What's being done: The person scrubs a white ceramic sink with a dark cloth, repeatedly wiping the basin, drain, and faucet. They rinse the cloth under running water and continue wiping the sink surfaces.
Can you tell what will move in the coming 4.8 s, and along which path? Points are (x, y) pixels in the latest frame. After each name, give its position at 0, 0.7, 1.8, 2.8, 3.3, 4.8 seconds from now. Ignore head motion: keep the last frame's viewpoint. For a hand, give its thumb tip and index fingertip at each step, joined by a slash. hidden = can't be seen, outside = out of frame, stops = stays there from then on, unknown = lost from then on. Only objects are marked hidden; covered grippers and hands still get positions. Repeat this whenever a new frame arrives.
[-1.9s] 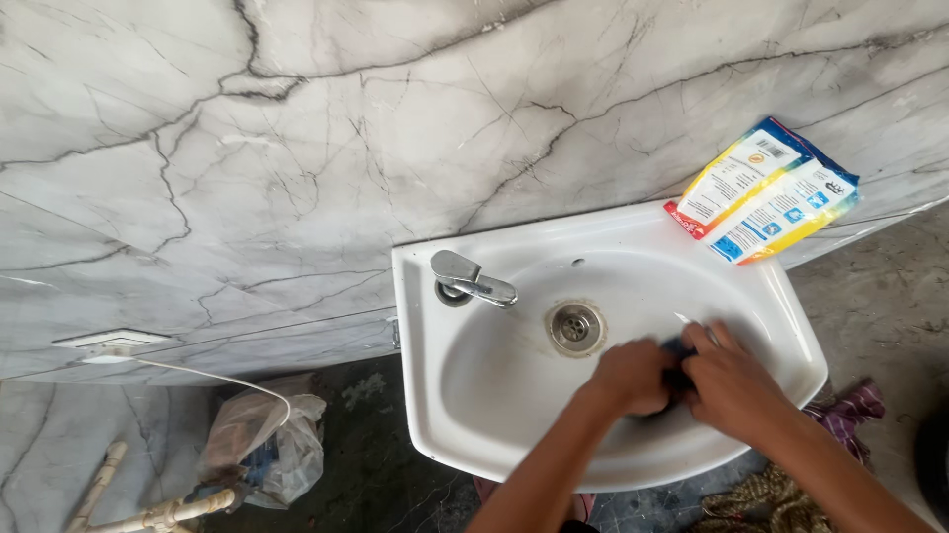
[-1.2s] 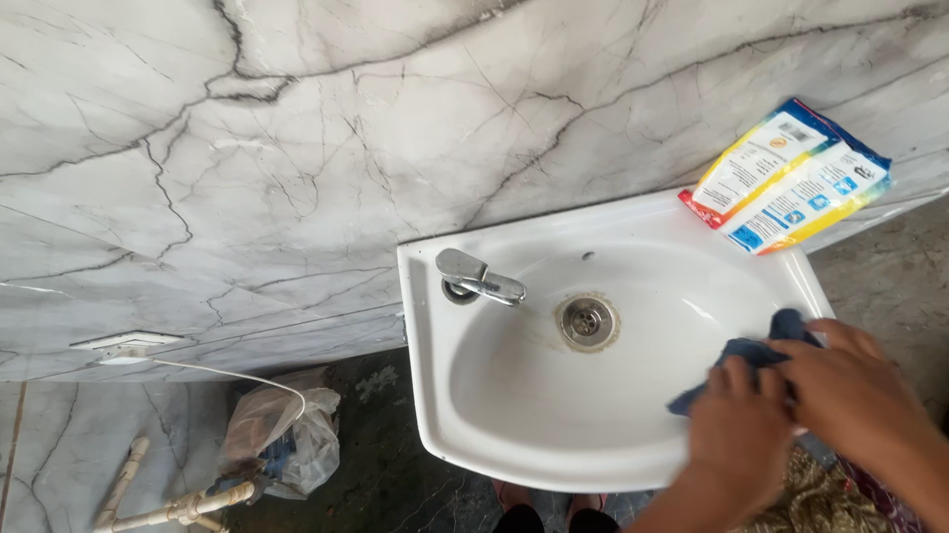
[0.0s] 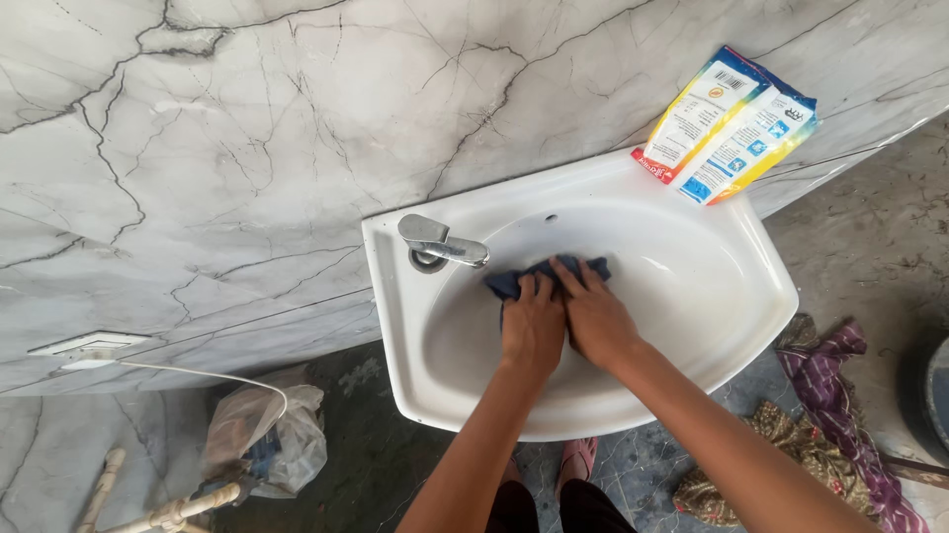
dark blue cloth: (549, 277) (557, 266) (575, 268) (596, 275) (542, 299) (557, 202)
left hand: (554, 325)/(553, 285) (554, 315)/(558, 285) (601, 297)/(598, 255) (594, 310)/(615, 282) (532, 328)/(535, 318) (562, 257)/(560, 204)
right hand: (576, 316)/(559, 287) (584, 316)/(570, 277) (614, 292)/(597, 258) (617, 318)/(616, 281) (552, 332)/(550, 317) (572, 234)/(570, 198)

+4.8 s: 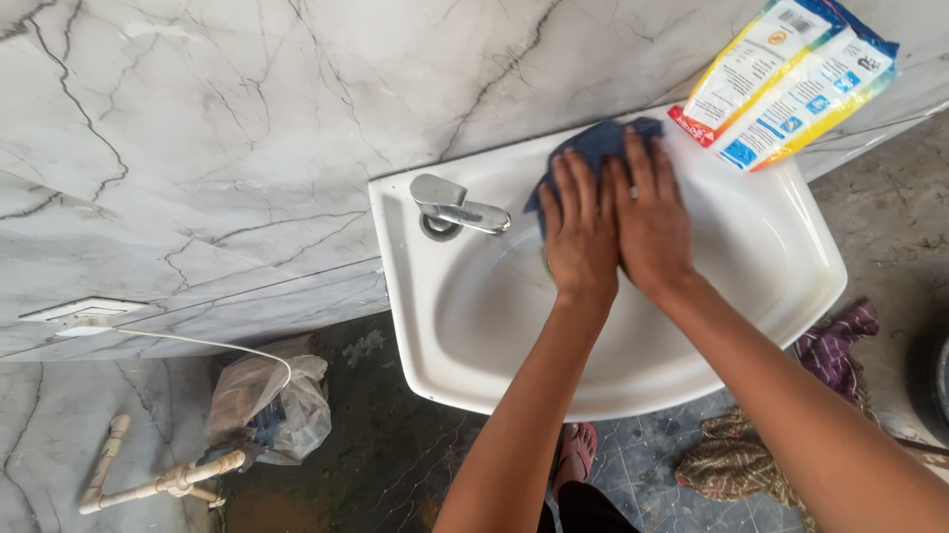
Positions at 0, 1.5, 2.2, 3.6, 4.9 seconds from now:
dark blue cloth: (596, 160) (545, 290) (634, 233) (577, 388) (467, 361)
left hand: (598, 228)/(599, 161) (535, 319)/(539, 305) (639, 278)/(645, 245) (541, 445)/(576, 414) (497, 401)/(483, 382)
right hand: (613, 199)/(613, 155) (559, 308)/(558, 284) (662, 290)/(660, 248) (617, 428)/(595, 401) (515, 402)/(499, 355)

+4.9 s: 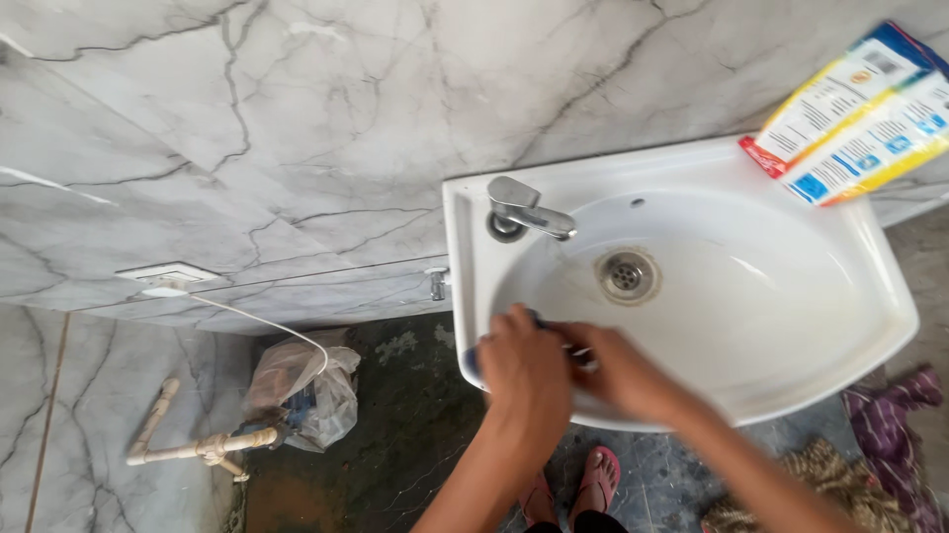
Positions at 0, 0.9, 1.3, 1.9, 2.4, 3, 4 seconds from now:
dark blue cloth: (522, 343) (468, 249) (496, 255) (615, 265) (614, 173) (621, 179) (567, 174)
left hand: (546, 381)/(534, 364) (507, 291)/(491, 261) (535, 295)/(521, 259) (642, 320)/(645, 268) (630, 233)/(613, 185) (639, 256)/(617, 196) (554, 237)/(552, 203)
right hand: (563, 383)/(550, 342) (537, 302)/(507, 247) (566, 302)/(554, 237) (664, 311)/(655, 252) (658, 229)/(632, 181) (660, 274)/(639, 201) (559, 293)/(568, 215)

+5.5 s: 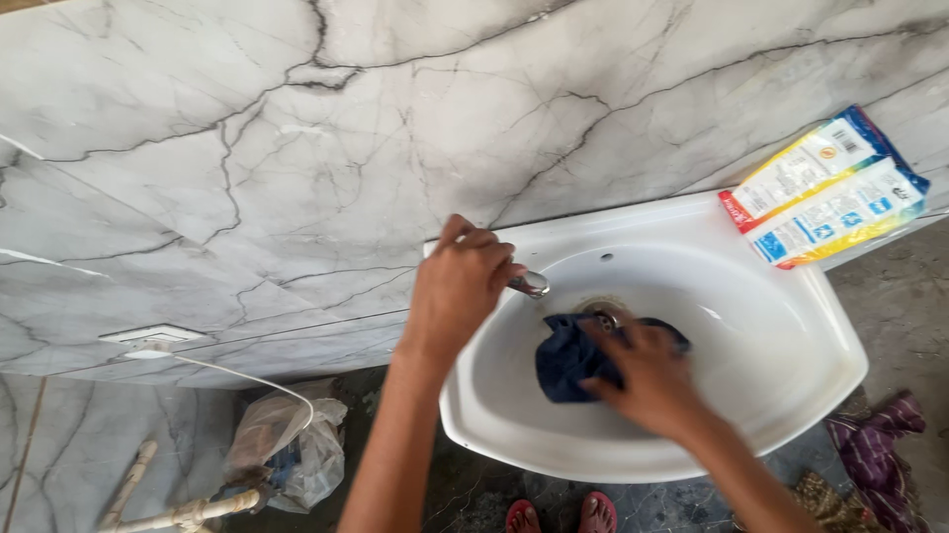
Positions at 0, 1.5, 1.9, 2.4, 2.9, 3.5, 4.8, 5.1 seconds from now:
dark blue cloth: (593, 355) (642, 316) (581, 371) (549, 321) (650, 310) (662, 324) (583, 312) (601, 299)
left hand: (521, 264)/(512, 254) (501, 214)/(484, 244) (504, 246)/(480, 242) (492, 266)/(516, 244) (521, 369)/(526, 351) (517, 372)/(518, 367) (584, 320)/(563, 319) (606, 306)/(595, 298)
right hand: (592, 386)/(589, 324) (606, 341)/(622, 297) (582, 417)/(562, 381) (530, 355)/(533, 322) (637, 348)/(632, 299) (643, 359)/(646, 308) (752, 346)/(749, 334) (770, 338)/(768, 335)

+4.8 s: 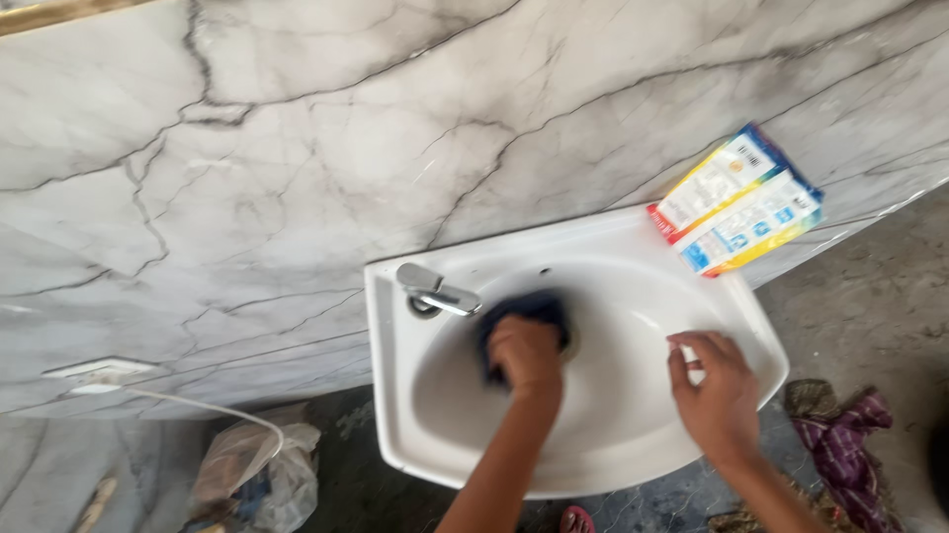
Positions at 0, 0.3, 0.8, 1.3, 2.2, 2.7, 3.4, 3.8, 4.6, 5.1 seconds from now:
dark blue cloth: (525, 326) (543, 311) (665, 389) (592, 316) (692, 378) (502, 385) (487, 378) (651, 356) (594, 344) (569, 444)
left hand: (526, 334)/(506, 334) (549, 318)/(538, 311) (663, 412)/(665, 394) (604, 335)/(592, 309) (709, 416)/(701, 390) (510, 425)/(499, 402) (497, 369)/(500, 348) (651, 367)/(660, 347) (590, 395)/(607, 362) (596, 437)/(557, 441)
right hand: (671, 351)/(669, 340) (684, 343)/(684, 340) (710, 347)/(732, 343) (708, 349)/(738, 342) (737, 358)/(770, 341) (734, 351)/(764, 342) (694, 350)/(699, 324) (700, 351)/(706, 328) (722, 346)/(724, 324) (718, 351)/(725, 336)

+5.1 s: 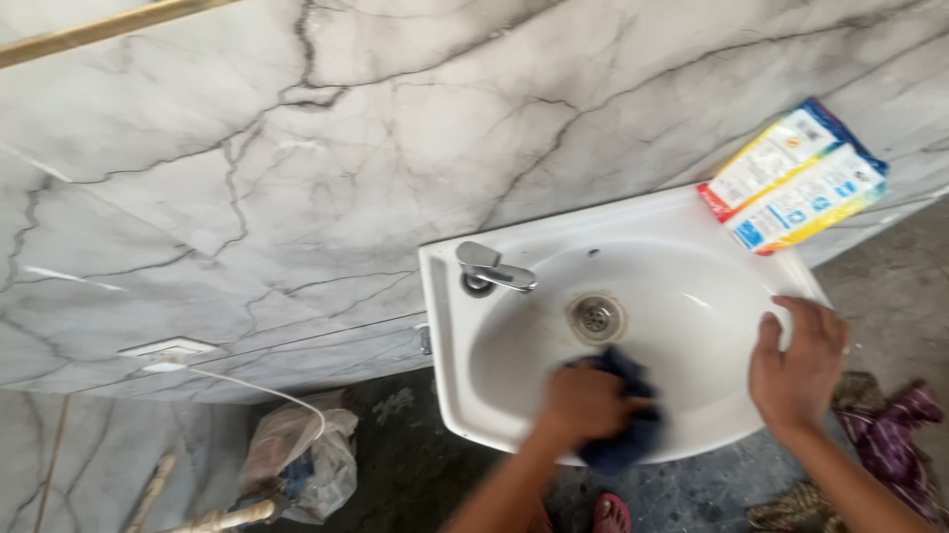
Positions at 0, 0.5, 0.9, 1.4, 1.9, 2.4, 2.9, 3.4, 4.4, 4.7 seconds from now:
dark blue cloth: (617, 410) (468, 353) (450, 289) (524, 279) (627, 248) (565, 260) (642, 311) (560, 337) (587, 305) (610, 308)
left hand: (644, 403)/(604, 409) (448, 394)/(470, 347) (456, 321)/(448, 284) (547, 324)/(542, 271) (651, 275)/(659, 235) (587, 284)/(579, 247) (643, 337)/(666, 305) (596, 365)/(589, 336) (588, 316)/(585, 315) (581, 314)/(569, 303)
right hand: (768, 321)/(774, 306) (770, 323)/(771, 316) (764, 327)/(767, 318) (756, 330)/(765, 313) (754, 336)/(762, 314) (749, 331)/(759, 309) (750, 333)/(759, 311) (746, 335)/(759, 312) (754, 336)/(762, 312) (758, 334)/(777, 307)

